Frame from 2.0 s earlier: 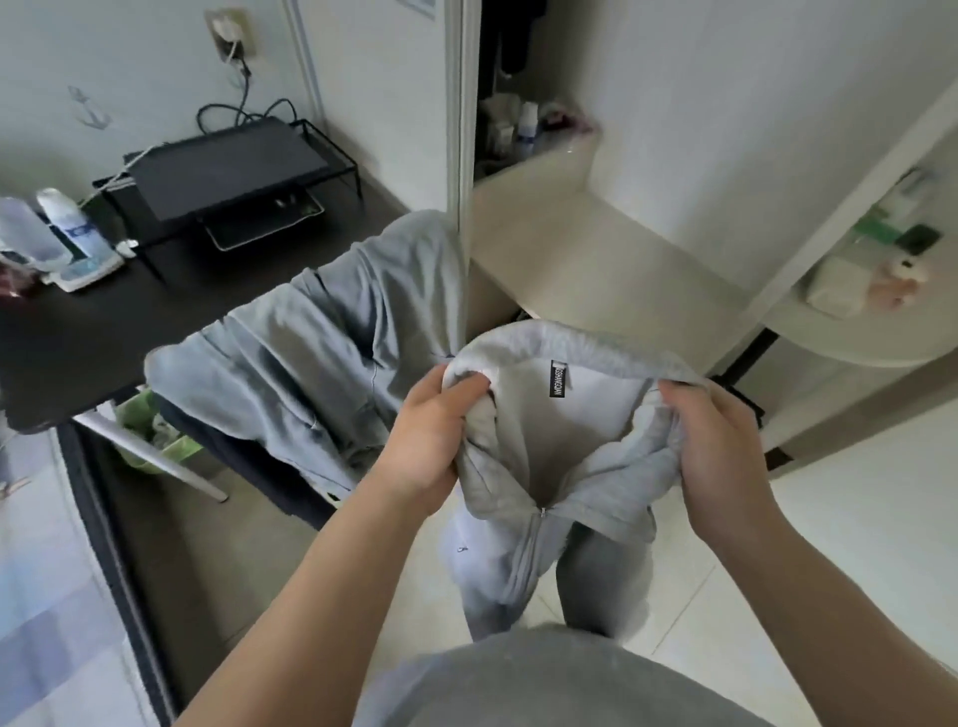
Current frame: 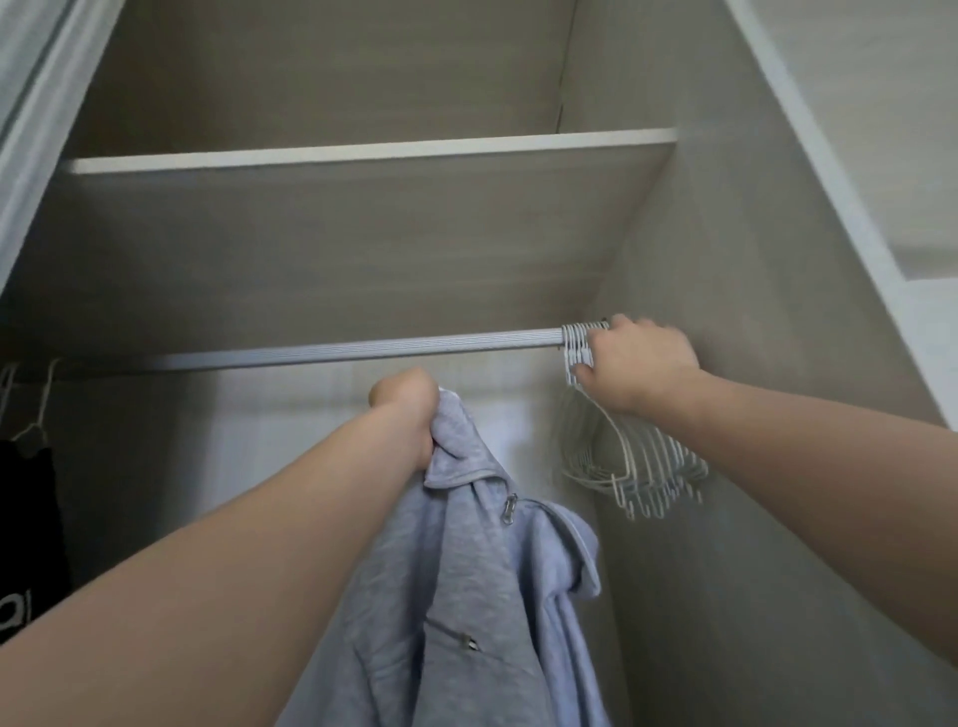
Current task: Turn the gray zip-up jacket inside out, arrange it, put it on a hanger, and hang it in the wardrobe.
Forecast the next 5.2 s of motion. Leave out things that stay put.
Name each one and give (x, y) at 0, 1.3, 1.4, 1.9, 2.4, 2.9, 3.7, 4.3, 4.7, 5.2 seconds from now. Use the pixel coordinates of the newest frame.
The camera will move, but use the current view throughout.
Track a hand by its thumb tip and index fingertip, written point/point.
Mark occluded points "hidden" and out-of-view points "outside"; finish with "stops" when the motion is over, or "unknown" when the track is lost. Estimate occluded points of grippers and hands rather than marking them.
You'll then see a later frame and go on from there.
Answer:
white wire hanger: hidden (494, 549) (493, 569) (547, 611) outside hidden hidden hidden hidden hidden
right hand: (574, 362)/(596, 344) (498, 480)/(502, 500) (503, 489)/(489, 510) (537, 503)/(517, 520) outside unknown

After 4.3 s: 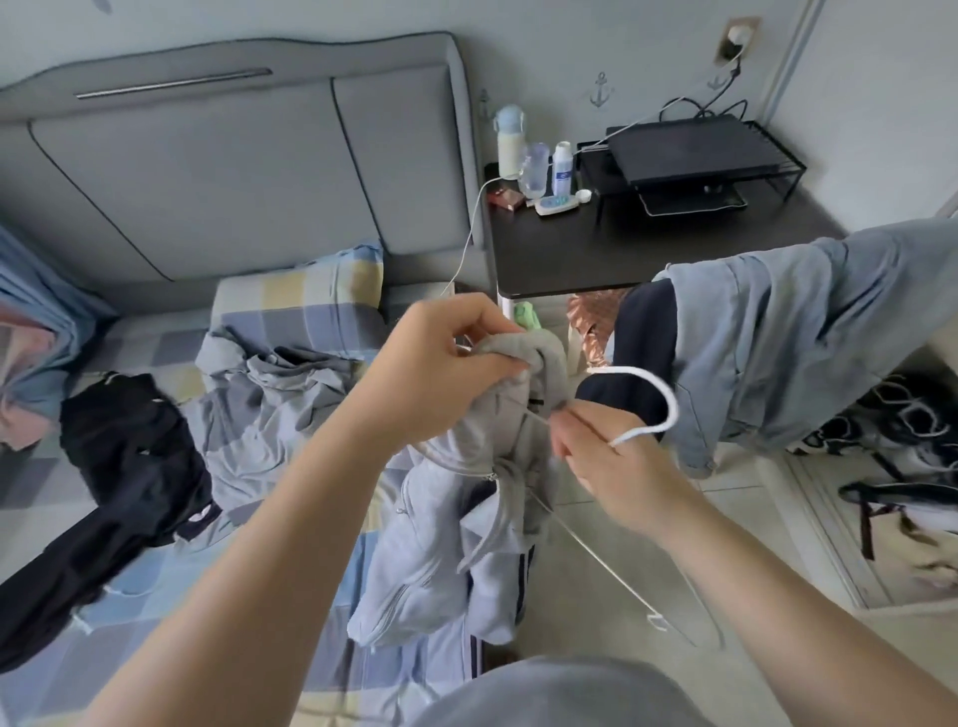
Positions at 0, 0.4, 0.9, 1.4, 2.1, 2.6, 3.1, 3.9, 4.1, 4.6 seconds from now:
gray zip-up jacket: (457, 517) (424, 524) (463, 505) (440, 534) (413, 533) (414, 560) (413, 548) (406, 500) (422, 509) (439, 521)
white wire hanger: (591, 487) (542, 492) (544, 448) (485, 400) (441, 385) (430, 375) (417, 409) (362, 388) (444, 379) (458, 392)
left hand: (521, 365)/(522, 353) (478, 405)/(504, 390) (488, 419)/(486, 407) (432, 405)/(434, 403) (389, 411)/(395, 398) (395, 404)/(393, 401) (367, 431)/(375, 417) (322, 420)/(325, 389) (406, 417)/(415, 388) (410, 426)/(393, 407)
right hand: (554, 418)/(571, 460) (495, 420)/(502, 459) (538, 358)/(546, 421) (561, 358)/(560, 359) (430, 523)/(433, 500) (454, 525)/(454, 525) (561, 493)/(568, 478) (575, 377)/(578, 372) (505, 373)/(492, 381) (486, 426)/(462, 398)

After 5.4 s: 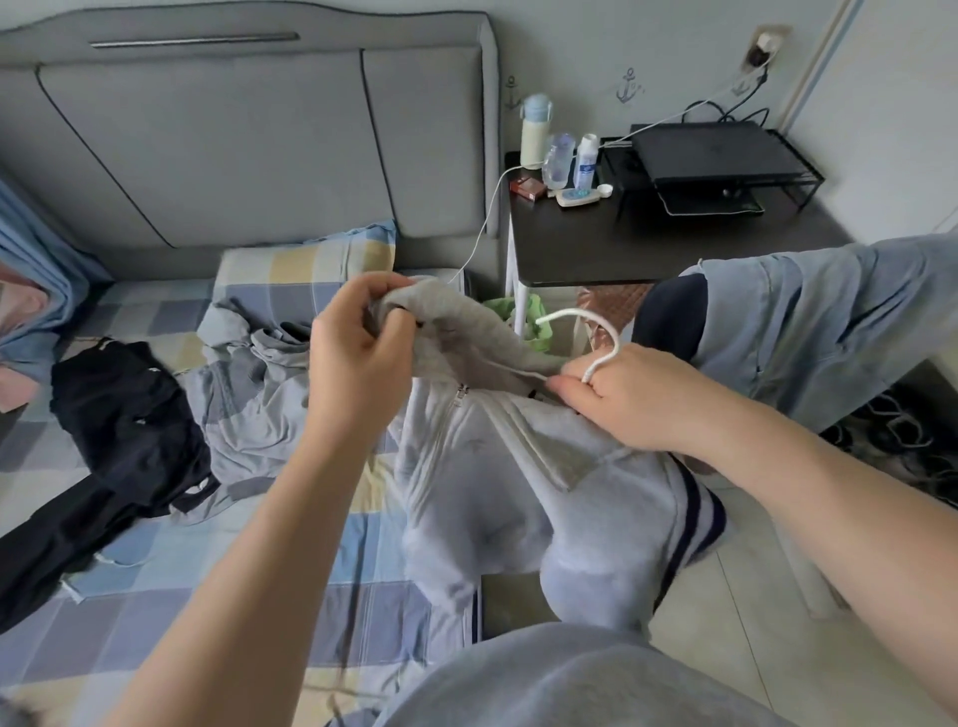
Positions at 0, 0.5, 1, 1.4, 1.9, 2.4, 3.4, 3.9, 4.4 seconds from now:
gray zip-up jacket: (524, 480) (538, 478) (539, 461) (496, 472) (501, 489) (499, 491) (485, 482) (478, 456) (488, 440)
white wire hanger: (584, 375) (602, 335) (611, 341) (611, 342) (619, 343) (614, 369) (466, 327) (401, 343) (458, 310)
left hand: (392, 316)/(415, 291) (437, 389)/(453, 366) (442, 364)/(457, 364) (429, 384)/(424, 394) (403, 420)/(368, 442) (404, 416)/(402, 387) (403, 372)/(380, 397) (349, 389)/(327, 416) (392, 364)/(368, 403)
right hand: (547, 373)/(587, 409) (570, 332)/(585, 376) (573, 336)/(624, 378) (568, 344)/(624, 378) (576, 347)/(623, 391) (571, 372)/(620, 420) (637, 436)/(618, 396) (656, 334)/(642, 339) (567, 373)/(591, 322)

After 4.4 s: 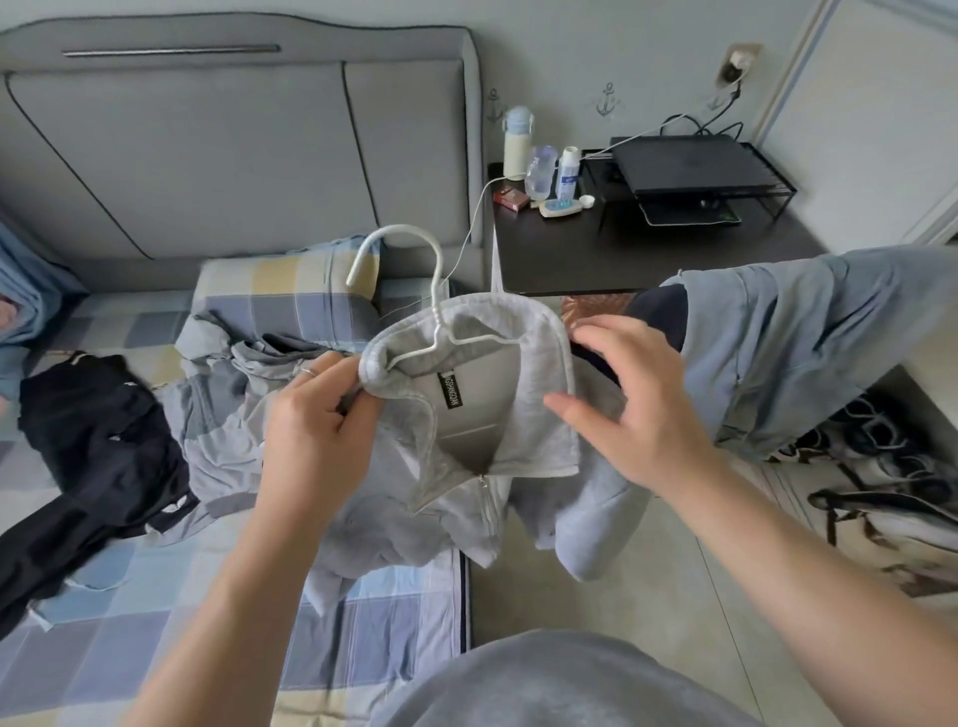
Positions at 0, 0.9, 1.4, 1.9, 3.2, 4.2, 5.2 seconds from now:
gray zip-up jacket: (472, 457) (488, 471) (485, 454) (462, 462) outside outside outside
white wire hanger: (440, 327) (466, 345) (473, 309) (426, 319) outside outside hidden
left hand: (373, 382)/(348, 422) (408, 396)/(400, 427) (430, 366)/(382, 411) (377, 371)/(326, 417) outside outside outside
right hand: (549, 389)/(573, 337) (588, 310)/(575, 308) (586, 309)/(604, 359) (560, 347)/(573, 322) outside outside unknown

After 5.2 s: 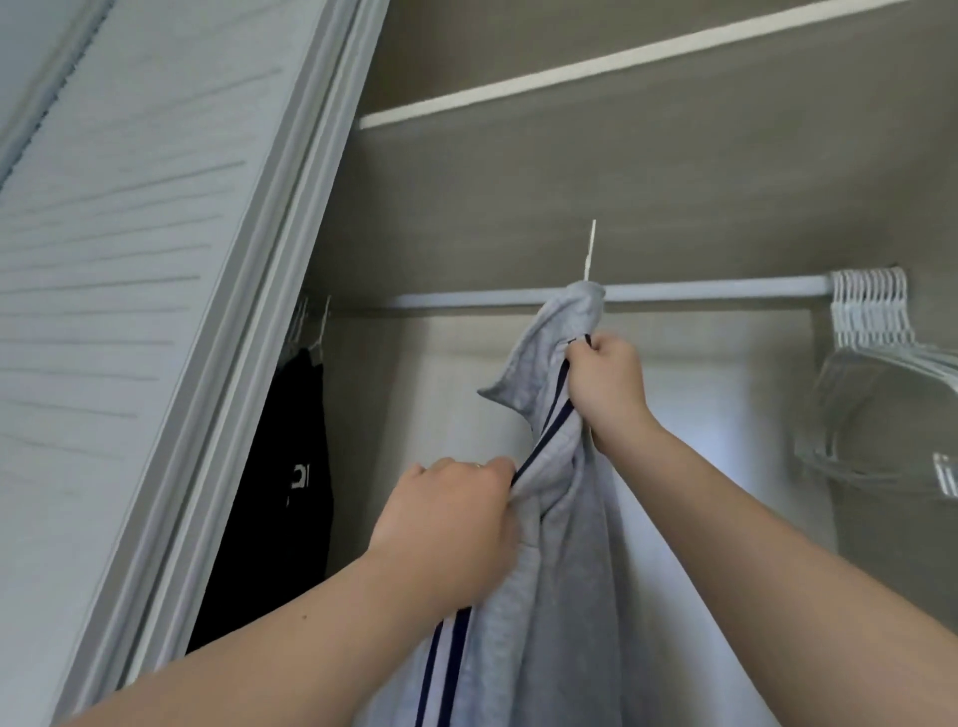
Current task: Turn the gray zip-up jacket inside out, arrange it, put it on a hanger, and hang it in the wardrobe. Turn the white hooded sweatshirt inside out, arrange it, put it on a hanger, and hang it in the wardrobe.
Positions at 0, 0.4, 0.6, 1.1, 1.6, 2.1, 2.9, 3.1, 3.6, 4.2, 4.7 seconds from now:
gray zip-up jacket: (539, 555) (564, 497) (555, 512) (504, 546) (436, 562) (318, 531) (316, 573) (316, 573) (316, 573) hidden hidden
white wire hanger: (587, 270) (587, 285) (576, 300) (559, 321) (452, 326) (348, 328) (336, 328) (336, 328) hidden hidden hidden
left hand: (509, 487)/(493, 493) (531, 435)/(520, 438) (523, 451)/(516, 454) (471, 499)/(458, 493) (370, 512)/(372, 500) (294, 476)/(306, 464) (281, 518)/(288, 497) (270, 552)/(276, 521) unknown
right hand: (577, 349)/(590, 362) (584, 347)/(596, 356) (573, 362)/(582, 369) (490, 418)/(519, 418) (434, 409)/(439, 414) (346, 400)/(338, 403) (350, 421)/(360, 382) (340, 399)/(358, 350) unknown

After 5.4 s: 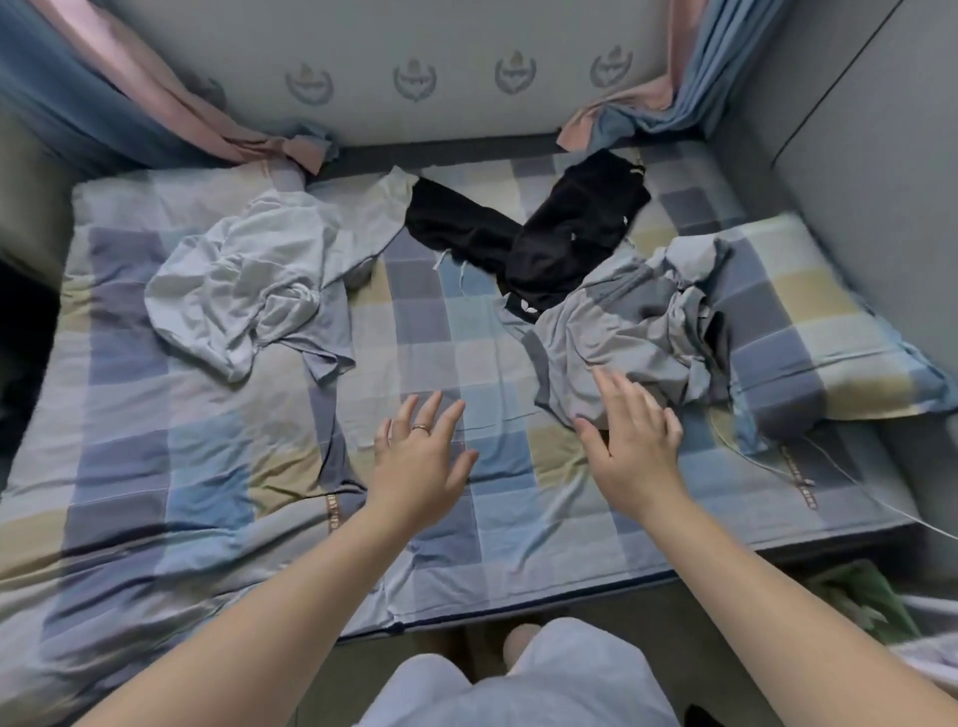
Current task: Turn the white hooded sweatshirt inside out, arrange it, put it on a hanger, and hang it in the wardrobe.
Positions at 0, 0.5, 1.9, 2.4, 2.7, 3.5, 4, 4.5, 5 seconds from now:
white hooded sweatshirt: (254, 277) (254, 277) (257, 267) (267, 286) (338, 317) (440, 391) (415, 383) (421, 368) (416, 378)
left hand: (471, 443)/(457, 396) (536, 374)/(520, 341) (234, 324)/(234, 320) (268, 366)/(273, 358) (369, 411)/(375, 404) (472, 466)/(468, 452) (384, 346)/(375, 325) (383, 330)/(379, 324) (383, 330)/(378, 329)
right hand: (582, 416)/(596, 369) (630, 362)/(642, 328) (280, 296)/(275, 292) (326, 329)/(323, 330) (436, 373)/(425, 371) (520, 442)/(520, 424) (418, 347)/(418, 326) (392, 324)/(394, 313) (402, 331)/(404, 326)

